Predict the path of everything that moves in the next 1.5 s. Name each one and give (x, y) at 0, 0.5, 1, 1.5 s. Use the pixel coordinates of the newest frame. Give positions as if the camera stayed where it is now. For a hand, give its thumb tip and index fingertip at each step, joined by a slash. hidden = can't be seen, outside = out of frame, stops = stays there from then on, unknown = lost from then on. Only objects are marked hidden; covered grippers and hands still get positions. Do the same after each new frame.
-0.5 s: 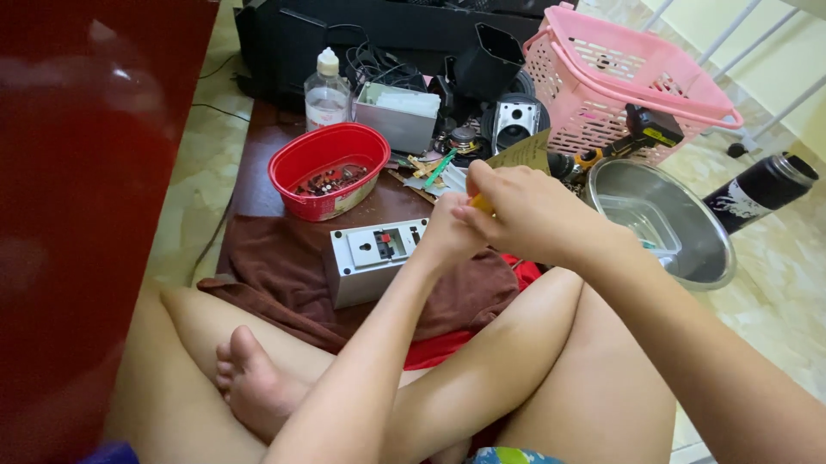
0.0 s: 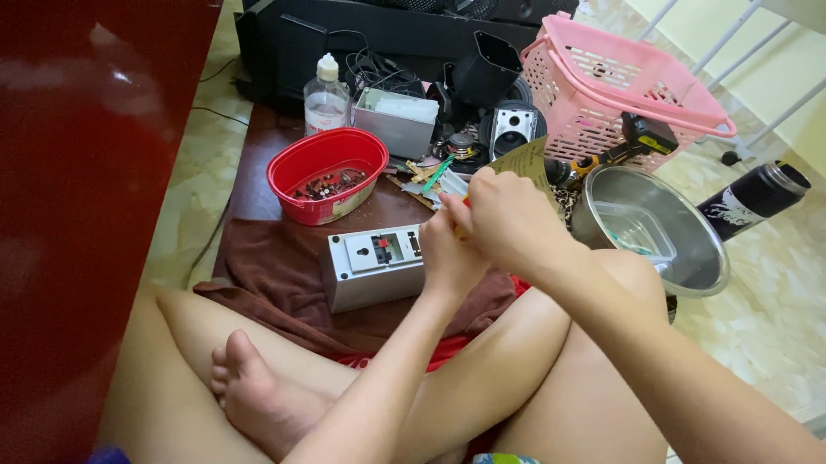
yellow and red screwdriver: (465, 206) (465, 208) (539, 165) (486, 229)
small silver speaker box: (378, 267) (378, 267) (376, 258) (390, 249)
left hand: (487, 231)/(470, 226) (493, 256)/(475, 248) (408, 291)/(395, 234) (403, 216)/(371, 206)
right hand: (446, 202)/(488, 203) (461, 222)/(481, 207) (579, 133)/(582, 154) (506, 215)/(509, 227)

